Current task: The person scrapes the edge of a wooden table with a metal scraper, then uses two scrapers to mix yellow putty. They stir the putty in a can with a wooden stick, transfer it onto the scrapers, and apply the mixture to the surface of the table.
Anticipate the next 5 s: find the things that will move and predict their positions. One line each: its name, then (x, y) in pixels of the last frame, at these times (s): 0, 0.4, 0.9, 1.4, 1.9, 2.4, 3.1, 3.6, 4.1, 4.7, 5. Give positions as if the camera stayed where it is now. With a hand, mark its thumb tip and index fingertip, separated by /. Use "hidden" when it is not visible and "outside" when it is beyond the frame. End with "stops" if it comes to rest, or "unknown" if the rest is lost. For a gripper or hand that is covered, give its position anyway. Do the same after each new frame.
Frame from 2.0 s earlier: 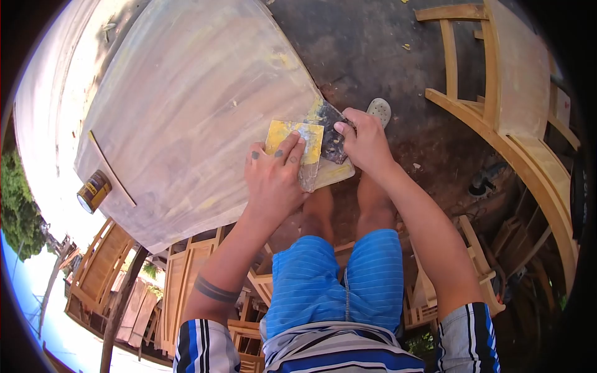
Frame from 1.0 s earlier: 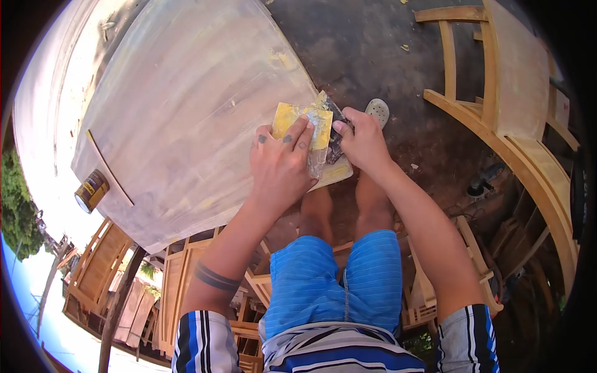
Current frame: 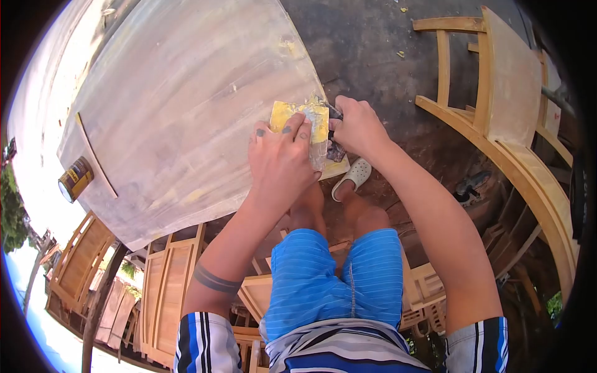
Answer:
yellow-stained metal scraper: (301, 130) (293, 141) (299, 141) (300, 136) (302, 132) (302, 130) (221, 151) (260, 177) (306, 169) (304, 161) (305, 153)
dark metal scraper: (333, 135) (326, 132) (328, 130) (328, 129) (330, 126) (330, 125) (333, 149) (341, 134) (327, 131) (319, 129) (322, 128)
left hand: (304, 168)/(303, 126) (300, 162)/(296, 135) (303, 168)/(303, 135) (305, 161)/(305, 131) (310, 155)/(307, 127) (311, 150)/(306, 123) (213, 161)/(224, 154) (275, 185)/(257, 161) (320, 185)/(312, 161) (321, 172)/(307, 151) (317, 170)/(309, 145)
right hand: (327, 125)/(340, 117) (325, 123)/(341, 118) (326, 122)/(341, 114) (327, 125)/(341, 116) (327, 124)/(341, 115) (325, 123)/(342, 115) (339, 134)/(352, 134) (353, 134)/(355, 134) (338, 148)/(351, 146) (326, 144)/(346, 135) (326, 146)/(345, 132)

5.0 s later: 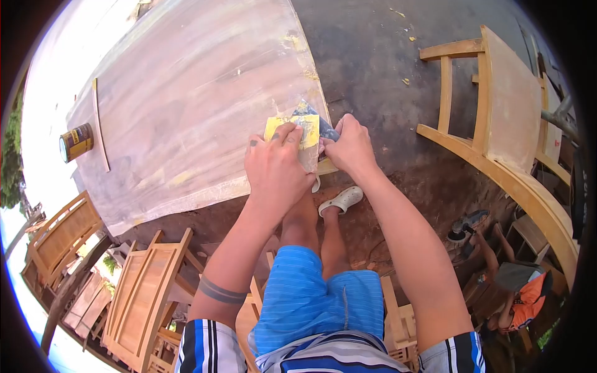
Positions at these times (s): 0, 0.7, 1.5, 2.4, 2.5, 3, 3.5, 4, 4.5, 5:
yellow-stained metal scraper: (295, 138) (292, 136) (302, 130) (305, 129) (305, 123) (221, 150) (274, 173) (300, 168) (298, 169) (304, 159)
dark metal scraper: (317, 123) (318, 125) (329, 132) (332, 132) (332, 132) (316, 136) (327, 128) (330, 135) stops
left hand: (306, 159)/(300, 130) (308, 150)/(297, 123) (317, 147)/(305, 123) (312, 152)/(308, 120) (314, 146)/(305, 118) (222, 160)/(221, 145) (288, 190)/(274, 160) (312, 191)/(303, 162) (310, 190)/(301, 162) (306, 183)/(308, 156)
right hand: (319, 141)/(339, 130) (316, 142)/(339, 133) (323, 139)/(341, 133) (324, 140)/(340, 134) (324, 140)/(340, 136) (303, 171)/(306, 157) (332, 128)/(351, 122) (332, 148)/(343, 136) (337, 144)/(344, 135) (331, 159)/(342, 126)

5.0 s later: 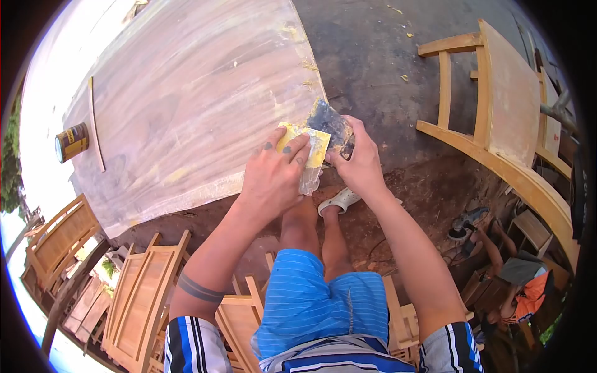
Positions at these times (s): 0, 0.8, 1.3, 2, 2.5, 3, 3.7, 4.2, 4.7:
yellow-stained metal scraper: (304, 152) (301, 153) (304, 148) (319, 120) (318, 112) (237, 148) (317, 151) (319, 139) (321, 133)
dark metal scraper: (331, 127) (325, 126) (327, 123) (342, 136) (342, 133) (321, 148) (288, 133) (281, 132) (279, 130)
left hand: (307, 177)/(309, 148) (301, 180)/(308, 148) (305, 180)/(309, 144) (320, 152)/(324, 116) (322, 141)/(324, 107) (243, 151)/(235, 144) (323, 181)/(323, 150) (324, 167)/(325, 136) (324, 161)/(325, 129)
right hand: (332, 152)/(343, 117) (327, 151)/(340, 114) (331, 151)/(343, 119) (325, 151)/(340, 119) (325, 151)/(340, 118) (321, 173)/(321, 173) (320, 167)/(325, 175) (318, 164)/(324, 175) (318, 161)/(323, 171)

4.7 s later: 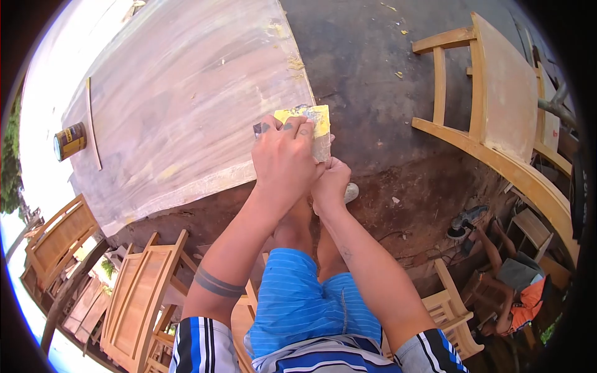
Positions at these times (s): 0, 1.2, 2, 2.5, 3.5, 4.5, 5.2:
yellow-stained metal scraper: (306, 127) (390, 169) (124, 111) (322, 56) (190, 143) (201, 126) (214, 127)
dark metal scraper: (266, 126) (400, 254) (400, 259) (407, 247) (317, 241) (145, 160) (145, 160)
putty can: (71, 141) (71, 141) (71, 141) (71, 141) (71, 141) (68, 141) (109, 172)
round can lid: (57, 147) (57, 147) (57, 147) (57, 147) (57, 147) (62, 140) (112, 169)
left hand: (309, 154)/(309, 122) (369, 187)/(375, 177) (126, 115)/(128, 114) (320, 67)/(314, 68) (270, 259)/(277, 242) (66, 141)/(53, 139) (103, 192)/(80, 161)
right hand: (306, 155)/(311, 166) (407, 263)/(410, 272) (408, 266)/(413, 275) (417, 254)/(422, 263) (359, 214)/(354, 227) (203, 140)/(226, 101) (120, 187)/(102, 150)

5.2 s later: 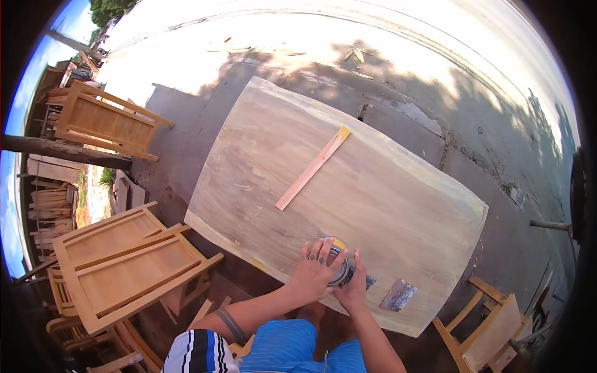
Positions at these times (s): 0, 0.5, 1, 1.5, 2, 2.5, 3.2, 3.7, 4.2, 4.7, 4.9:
yellow-stained metal scraper: (398, 296) (398, 296) (398, 296) (398, 296) (398, 296) (398, 296) (399, 296) (403, 304) (398, 304) (395, 306) (384, 300)
putty can: (334, 263) (326, 262) (321, 259) (332, 262) (323, 261) stops
round can lid: (331, 258) (326, 259) (324, 257) (325, 258) (300, 229) stops
flat wooden stick: (313, 168) (313, 168) (313, 168) (313, 168) (313, 168) (317, 168) (288, 276) (298, 280) (301, 282) (306, 269) (301, 272)
left hand: (333, 285)/(348, 252) (328, 284)/(328, 250) (327, 280)/(331, 249) (320, 275)/(314, 236) (280, 220)/(272, 208) (311, 181)/(304, 167) (249, 290)/(265, 265) (271, 288)/(284, 266) (275, 289)/(289, 267) (289, 277)/(299, 259) (284, 279)/(291, 263)
right hand: (331, 281)/(356, 255) (319, 279)/(339, 249) (316, 274)/(337, 246) (315, 276)/(336, 246) (340, 295)/(363, 279) (354, 300)/(378, 299) (395, 300)/(409, 302) (406, 309)/(409, 302) (400, 314)/(404, 304) (409, 308)/(405, 300) (399, 303)/(396, 295)

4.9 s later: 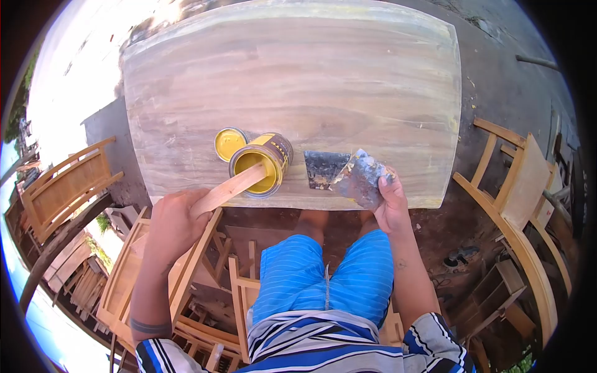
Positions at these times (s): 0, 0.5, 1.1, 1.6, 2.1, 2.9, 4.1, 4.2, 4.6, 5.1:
yellow-stained metal scraper: (361, 179) (341, 173) (323, 172) (327, 172) (260, 161) (283, 176) (319, 324) outside hidden hidden
flat wooden stick: (213, 199) (235, 211) (221, 221) (239, 219) (222, 239) (211, 237) outside hidden hidden hidden
left hand: (206, 215)/(205, 192) (229, 239)/(224, 221) (220, 243)/(216, 225) (235, 243)/(237, 229) (218, 262)/(212, 247) (197, 255)/(198, 243) (111, 372)/outside unknown
right hand: (383, 176)/(377, 165) (357, 163)/(358, 152) (337, 160)/(340, 149) (340, 160)/(342, 150) (266, 151)/(260, 133) (290, 158)/(283, 146) (374, 334)/(316, 228) unknown

